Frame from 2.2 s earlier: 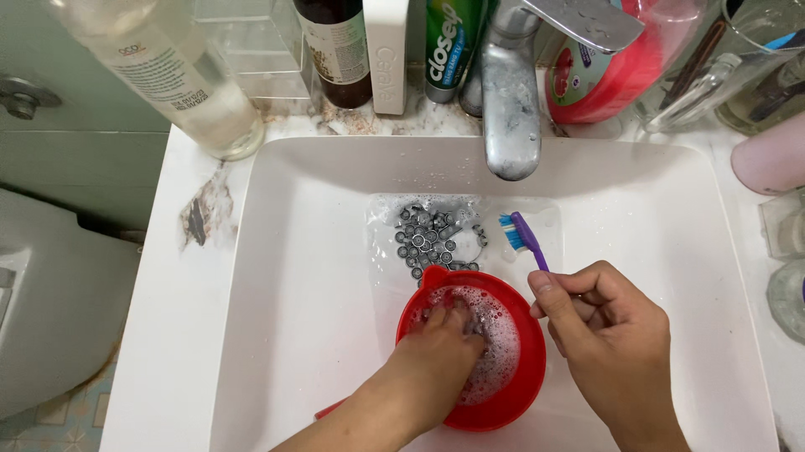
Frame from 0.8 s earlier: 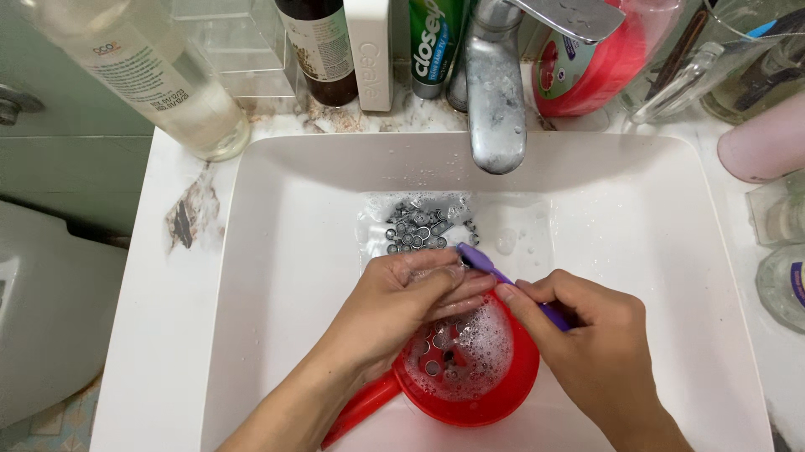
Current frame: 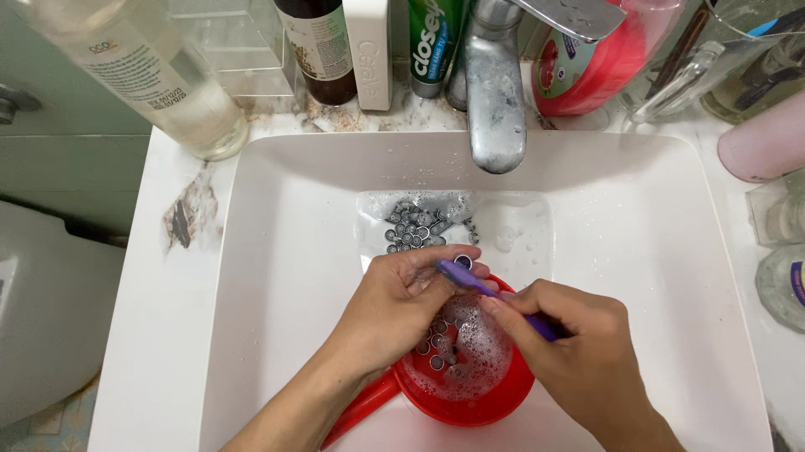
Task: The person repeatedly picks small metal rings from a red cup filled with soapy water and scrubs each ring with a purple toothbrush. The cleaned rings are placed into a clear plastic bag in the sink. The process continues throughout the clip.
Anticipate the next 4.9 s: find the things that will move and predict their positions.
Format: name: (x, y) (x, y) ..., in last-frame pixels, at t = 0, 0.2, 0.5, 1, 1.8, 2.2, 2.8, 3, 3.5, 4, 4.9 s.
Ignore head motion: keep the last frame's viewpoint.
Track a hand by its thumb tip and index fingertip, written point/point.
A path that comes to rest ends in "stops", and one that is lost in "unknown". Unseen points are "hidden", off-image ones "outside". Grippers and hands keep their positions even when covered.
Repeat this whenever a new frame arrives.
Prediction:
purple toothbrush: (496, 295) (503, 288) (497, 296) (496, 296) (529, 262) (523, 261) (530, 260) (531, 260) (513, 279) (493, 293) (523, 258)
small metal ring: hidden hidden hidden hidden hidden hidden hidden (467, 293) (448, 262) (454, 249) (432, 227)
left hand: (449, 275)/(480, 253) (457, 274)/(485, 262) (452, 277)/(480, 254) (451, 274)/(476, 249) (472, 338)/(480, 309) (459, 411)/(457, 407) (481, 326)/(497, 325) (492, 301)/(485, 291) (451, 245)/(477, 265) (437, 241)/(475, 251) (446, 263)/(464, 264)
right hand: (491, 309)/(508, 328) (498, 302)/(513, 323) (488, 307)/(501, 321) (487, 306)/(506, 325) (527, 280)/(533, 297) (523, 281)/(529, 297) (529, 280)/(536, 298) (529, 280)/(536, 298) (510, 299)/(516, 305) (487, 309)/(510, 333) (519, 278)/(525, 299)

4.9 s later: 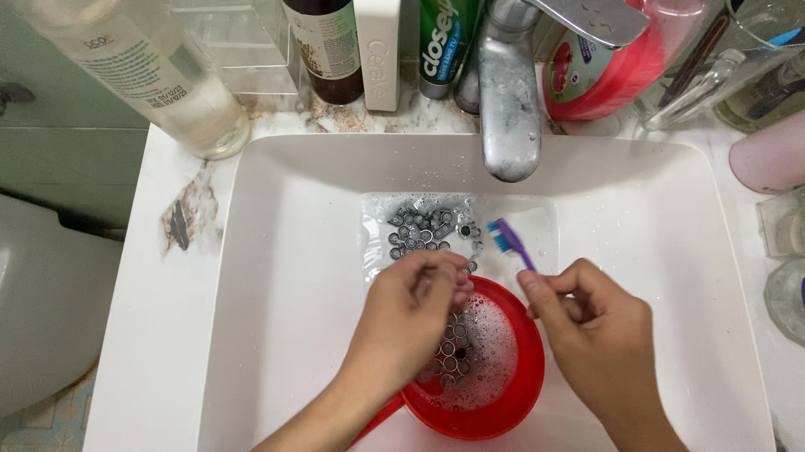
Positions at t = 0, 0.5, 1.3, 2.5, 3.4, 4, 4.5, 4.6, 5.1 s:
purple toothbrush: (528, 264) (538, 256) (502, 301) (473, 329) (488, 308) (481, 314) (518, 282) (523, 278) (568, 243)
bunch of small metal rings: hidden hidden (451, 299) (427, 290) (435, 297) (428, 300) (386, 249) hidden hidden
left hand: (450, 267)/(468, 268) (452, 424)/(458, 404) (428, 236)/(478, 274) (412, 246)/(446, 251) (414, 249)/(460, 257) (414, 246)/(456, 257) (350, 212)/(369, 208) (383, 213)/(342, 199) (456, 298)/(473, 300)
right hand: (524, 283)/(529, 304) (536, 275)/(544, 303) (501, 317)/(525, 345) (474, 344)/(500, 364) (488, 325)/(519, 357) (477, 327)/(511, 354) (514, 301)/(523, 314) (518, 299)/(530, 313) (560, 263)/(576, 295)

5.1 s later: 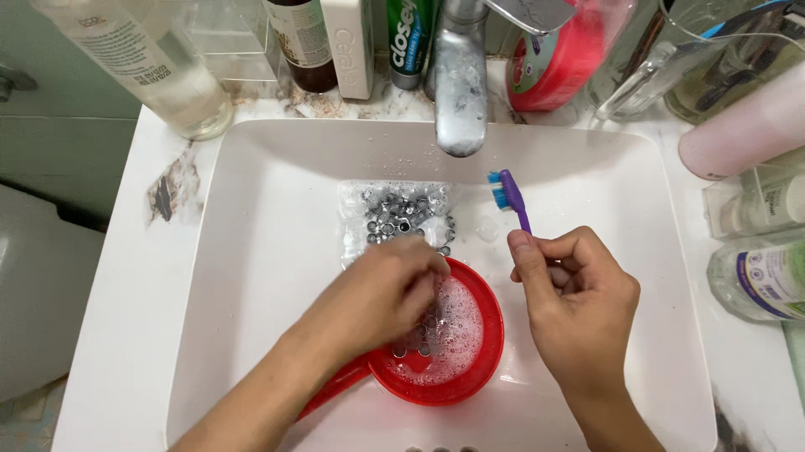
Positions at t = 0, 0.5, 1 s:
left hand: (425, 278)/(442, 281) (447, 363)/(438, 358) (459, 300)/(443, 354)

